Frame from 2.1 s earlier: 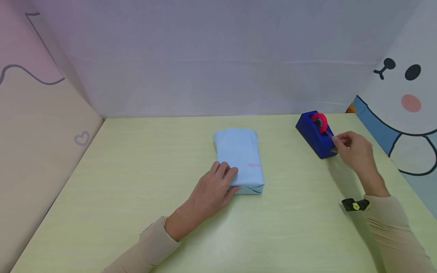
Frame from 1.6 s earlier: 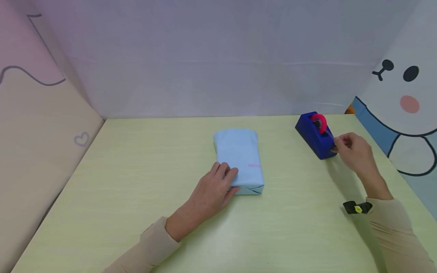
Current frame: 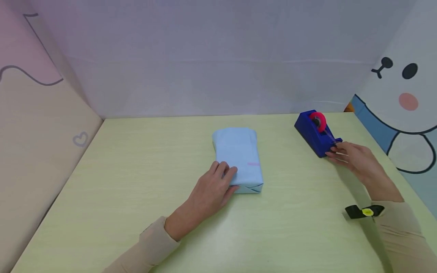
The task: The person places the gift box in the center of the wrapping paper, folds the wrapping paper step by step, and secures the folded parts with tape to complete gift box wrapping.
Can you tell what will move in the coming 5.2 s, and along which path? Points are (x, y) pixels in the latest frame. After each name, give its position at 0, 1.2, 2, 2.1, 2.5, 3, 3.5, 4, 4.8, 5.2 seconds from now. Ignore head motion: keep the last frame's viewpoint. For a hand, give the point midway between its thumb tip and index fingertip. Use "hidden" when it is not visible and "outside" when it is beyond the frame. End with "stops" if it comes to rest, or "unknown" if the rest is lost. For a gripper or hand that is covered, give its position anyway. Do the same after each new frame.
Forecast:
strip of translucent pink tape: (335, 144) (325, 151) (311, 154) (309, 154) (301, 155) (289, 161) (282, 165) (271, 167) (260, 172) (254, 177)
right hand: (333, 144) (323, 150) (309, 155) (307, 156) (301, 157) (290, 161) (284, 165) (274, 168) (263, 173) (256, 177)

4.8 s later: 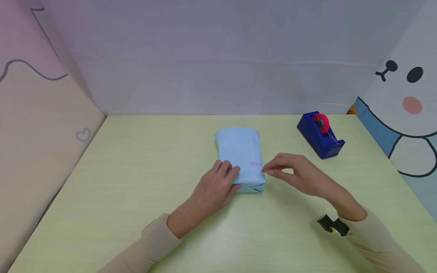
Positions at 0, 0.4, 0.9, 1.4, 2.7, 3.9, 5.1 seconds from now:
strip of translucent pink tape: (263, 172) (257, 176) (253, 183) (247, 184) (242, 181) stops
right hand: (265, 173) (258, 177) (255, 185) (249, 189) (244, 182) (244, 178) (244, 177)

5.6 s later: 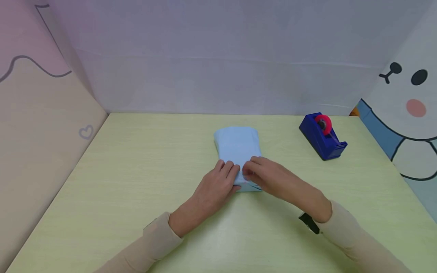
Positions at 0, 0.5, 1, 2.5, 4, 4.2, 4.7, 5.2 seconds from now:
left hand: (237, 179) (238, 177) (225, 164) (224, 155) (221, 150) (227, 153) (233, 158) (235, 160)
right hand: (246, 177) (251, 170) (255, 162) (258, 159) (268, 163) (263, 162) (256, 163) (253, 163)

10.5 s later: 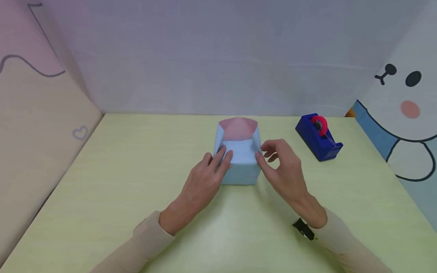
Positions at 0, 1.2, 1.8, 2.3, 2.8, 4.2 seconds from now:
left hand: (229, 159) (228, 161) (228, 161) (227, 159) (216, 148) (230, 153)
right hand: (259, 152) (255, 147) (250, 138) (250, 141) stops

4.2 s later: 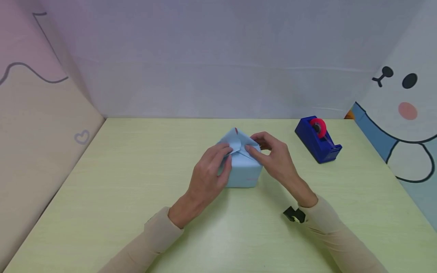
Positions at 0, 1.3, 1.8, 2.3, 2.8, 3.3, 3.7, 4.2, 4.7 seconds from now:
left hand: (230, 155) (238, 160) (225, 150) (224, 149) (222, 146) (226, 154) (226, 156) (229, 156) (233, 165)
right hand: (247, 144) (244, 146) (243, 146) (244, 147) (246, 147) (246, 153) (245, 158) (243, 165) (242, 166)

